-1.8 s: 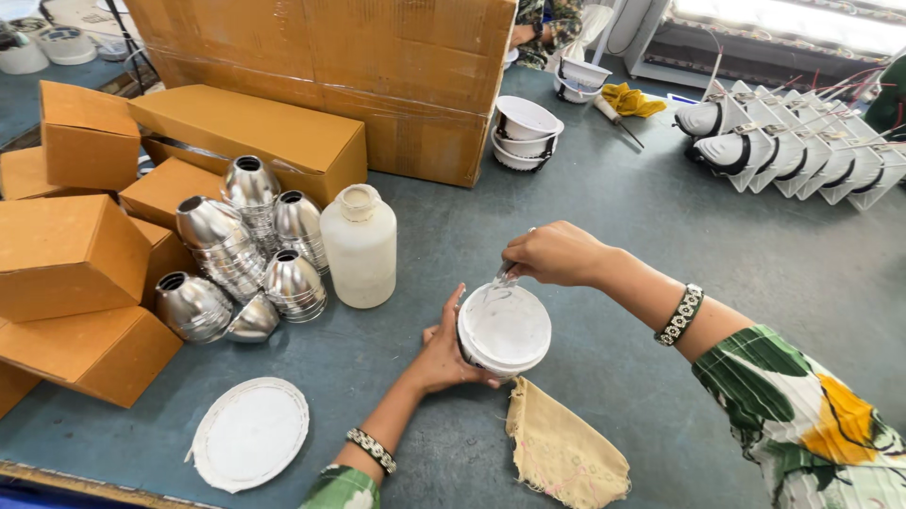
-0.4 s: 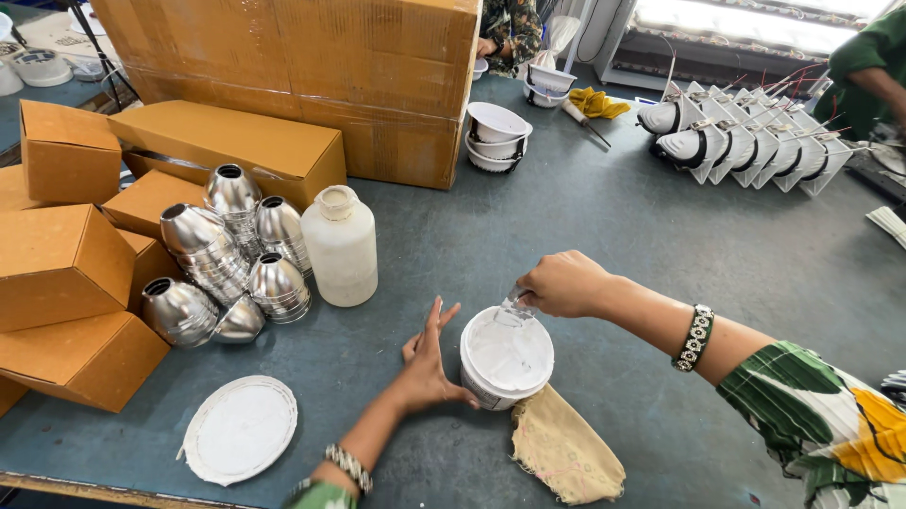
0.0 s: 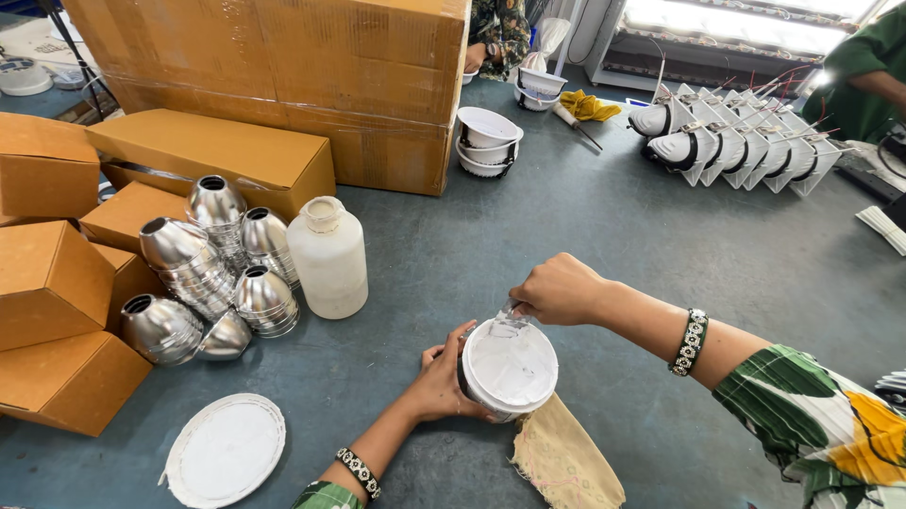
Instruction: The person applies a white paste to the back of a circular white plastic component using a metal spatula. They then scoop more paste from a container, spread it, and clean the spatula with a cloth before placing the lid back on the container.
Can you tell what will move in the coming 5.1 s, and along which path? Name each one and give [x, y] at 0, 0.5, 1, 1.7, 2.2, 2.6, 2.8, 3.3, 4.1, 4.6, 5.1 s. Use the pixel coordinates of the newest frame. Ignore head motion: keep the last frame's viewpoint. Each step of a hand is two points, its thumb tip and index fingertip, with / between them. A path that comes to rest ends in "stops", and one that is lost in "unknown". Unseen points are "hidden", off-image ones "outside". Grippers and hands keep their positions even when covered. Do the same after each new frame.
white paste tub: [508, 368] [515, 372] [510, 369] [528, 382] [474, 367] [461, 367] [464, 371] [483, 377] [498, 389] [509, 396] [525, 405]
flat metal spatula: [508, 318] [513, 323] [527, 332] [537, 336] [492, 327] [493, 334] [488, 338] [501, 332] [514, 348] [515, 353] [553, 366]
left hand: [487, 428]/[467, 321] [506, 430]/[487, 329] [525, 424]/[469, 342] [511, 436]/[507, 337] [478, 423]/[444, 337] [480, 420]/[418, 351] [469, 430]/[402, 336] [483, 433]/[446, 335] [507, 453]/[428, 349] [502, 459]/[468, 342] [543, 463]/[464, 379]
right hand: [517, 316]/[525, 306] [522, 319]/[532, 308] [545, 327]/[548, 323] [541, 336]/[551, 327] [506, 325]/[512, 321] [507, 334]/[507, 341] [496, 341]/[496, 334] [509, 334]/[511, 328] [522, 352]/[522, 344] [524, 356]/[537, 345] [556, 370]/[556, 364]

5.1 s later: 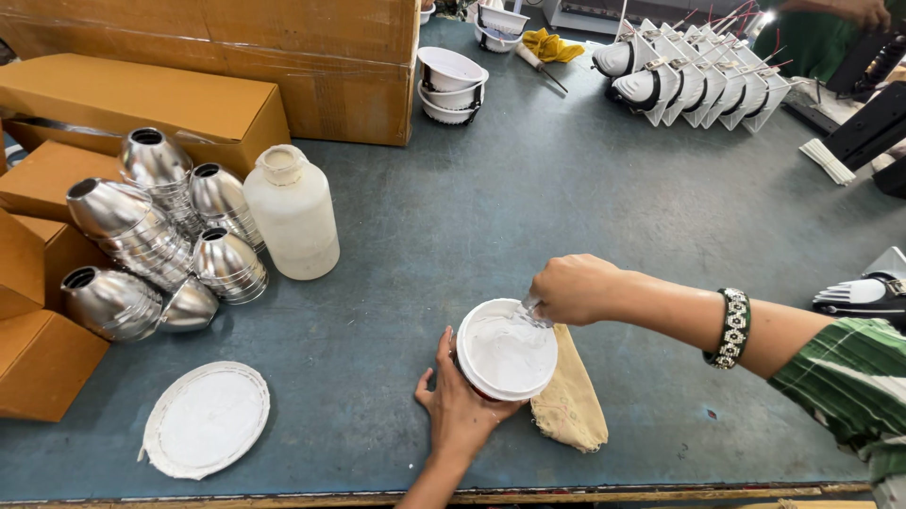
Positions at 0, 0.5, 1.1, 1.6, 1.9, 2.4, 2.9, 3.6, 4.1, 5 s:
white paste tub: [505, 351] [507, 353] [519, 353] [522, 370] [521, 363] [530, 367] [530, 370] [536, 376] [529, 369] [533, 368]
flat metal spatula: [532, 311] [521, 311] [551, 333] [527, 327] [546, 330] [560, 338] [549, 319] [559, 328] [564, 374] [594, 397]
left hand: [526, 403]/[445, 331] [506, 416]/[463, 302] [531, 402]/[467, 320] [510, 436]/[471, 311] [525, 421]/[480, 318] [546, 433]/[463, 331] [513, 426]/[497, 314] [540, 443]/[478, 328] [538, 436]/[478, 328] [526, 436]/[490, 315]
right hand: [535, 314]/[535, 309] [532, 310]/[529, 304] [567, 330]/[575, 332] [542, 330]/[559, 323] [569, 331]/[574, 332] [568, 345]/[575, 345] [561, 326]/[567, 322] [562, 336]/[567, 331] [587, 382]/[568, 371] [619, 396]/[596, 395]

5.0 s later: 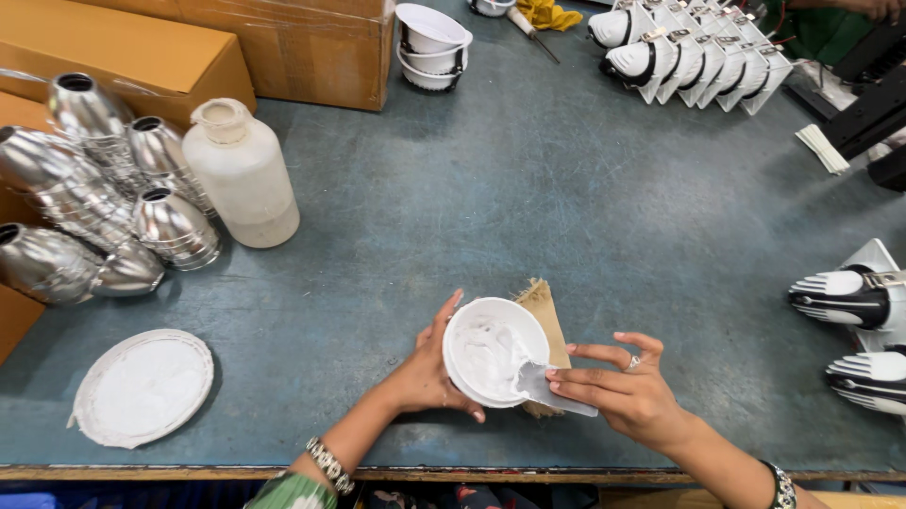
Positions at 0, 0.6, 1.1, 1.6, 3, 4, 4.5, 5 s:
white paste tub: [495, 353] [496, 352] [494, 351] [498, 353] [410, 339] stops
flat metal spatula: [552, 387] [577, 371] [540, 371] [580, 378] [469, 354] [488, 298] [517, 298] [465, 324]
left hand: [483, 423]/[455, 296] [486, 417]/[464, 299] [483, 417]/[462, 299] [486, 419]/[466, 301] [431, 396]/[353, 306] stops
right hand: [579, 387]/[554, 386] [603, 366]/[581, 366] [572, 391]/[548, 370] [610, 398]/[586, 377] [486, 364]/[473, 353] [508, 301]/[499, 300] [541, 316]/[531, 301] [483, 353]/[466, 336]

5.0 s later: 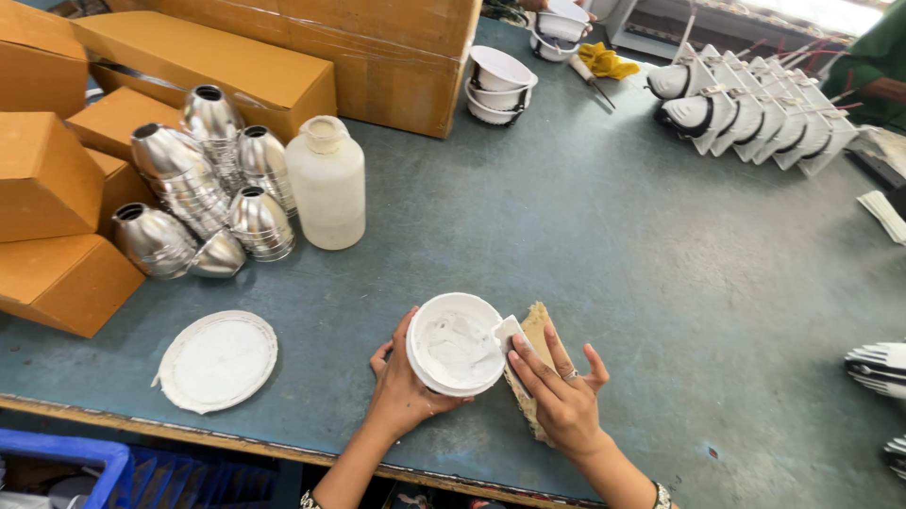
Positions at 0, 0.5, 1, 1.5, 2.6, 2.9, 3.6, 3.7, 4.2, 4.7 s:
white paste tub: [456, 345] [456, 344] [453, 343] [388, 266] stops
round white lid: [218, 362] [218, 362] [218, 362] [218, 362] [232, 348] [245, 269] [379, 237] [389, 241] [385, 250] [385, 250]
flat metal spatula: [512, 341] [545, 347] [619, 320] [606, 334] [587, 339] stops
left hand: [471, 406]/[411, 312] [471, 404]/[411, 310] [465, 404]/[403, 309] [432, 420]/[382, 370] [153, 360]/[141, 344] [221, 289]/[189, 261] [379, 274]/[378, 261] [385, 281]/[392, 267] [368, 273]/[357, 237] [356, 240]/[360, 195]
right hand: [527, 371]/[513, 352] [568, 332]/[549, 332] [643, 320]/[627, 316] [628, 340]/[610, 335] [609, 346]/[592, 340] stops

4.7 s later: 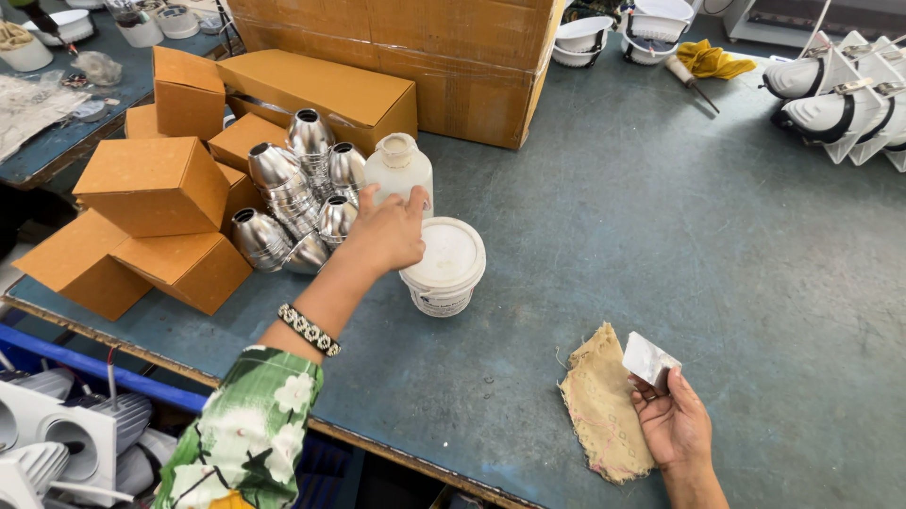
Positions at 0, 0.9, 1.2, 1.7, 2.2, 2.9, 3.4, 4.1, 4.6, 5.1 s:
flat metal spatula: [650, 362] [657, 365] [587, 375] [580, 369] [555, 375] [538, 394] [525, 422] [530, 414] [555, 389] [572, 360]
frayed beige cloth: [604, 403] [572, 364] [542, 373] [519, 416] [501, 371] [500, 386] [454, 363] [498, 379] [524, 414] [490, 366]
left hand: [415, 244]/[420, 203] [541, 331]/[557, 347] [521, 358]/[552, 348] [552, 387]/[529, 380] [466, 330]/[492, 316] [501, 358]/[488, 359] [430, 321]/[465, 329] [502, 351]/[500, 383] [527, 417]/[520, 403] [448, 362]/[495, 348]
right hand: [678, 373]/[658, 364] [688, 376]/[668, 365] [619, 376]/[599, 370] [578, 372]/[569, 373] [581, 384]/[565, 373] [528, 400]/[522, 410] [551, 411]/[536, 421] [545, 398]/[533, 422] [554, 392]/[550, 403] [610, 365]/[585, 365]

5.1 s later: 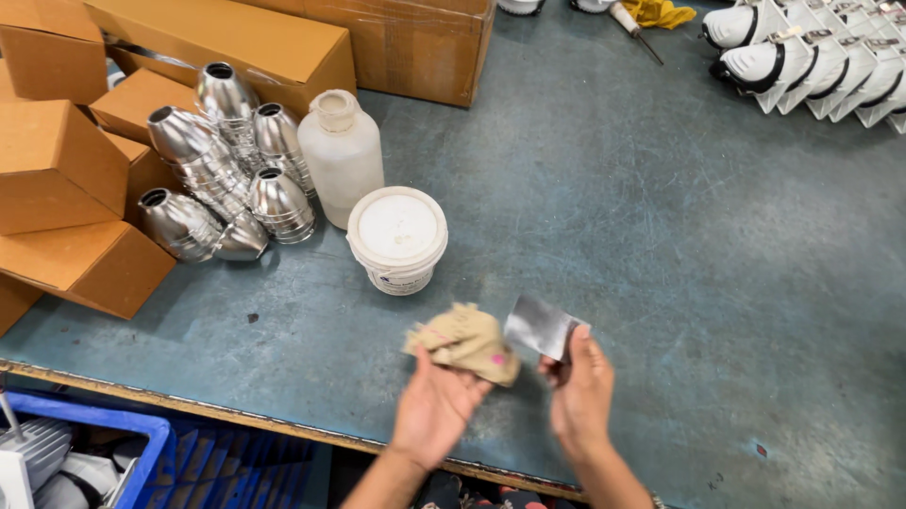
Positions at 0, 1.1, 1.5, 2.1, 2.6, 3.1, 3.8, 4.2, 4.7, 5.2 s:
flat metal spatula: [545, 328] [501, 361] [500, 401] [482, 401] [482, 398] [462, 461] [473, 421] [484, 417] [492, 390] [504, 409]
frayed beige cloth: [463, 344] [477, 376] [382, 333] [439, 357] [426, 393] [370, 398] [426, 403] [433, 394] [489, 427] [407, 354]
left hand: [417, 343]/[466, 323] [489, 376]/[497, 379] [363, 310]/[382, 306] [434, 343]/[449, 349] [456, 392]/[455, 396] [372, 407]/[397, 389] [453, 410]/[453, 429] [452, 410]/[460, 392] [475, 426]/[468, 368] [403, 350]/[422, 342]
right hand: [583, 330]/[558, 332] [506, 395]/[491, 414] [515, 421]/[499, 434] [489, 441]/[487, 464] [489, 431]/[492, 467] [495, 418]/[486, 408] [506, 389]/[508, 397] [512, 383]/[510, 410] [506, 382]/[501, 402] [551, 370]/[525, 397]

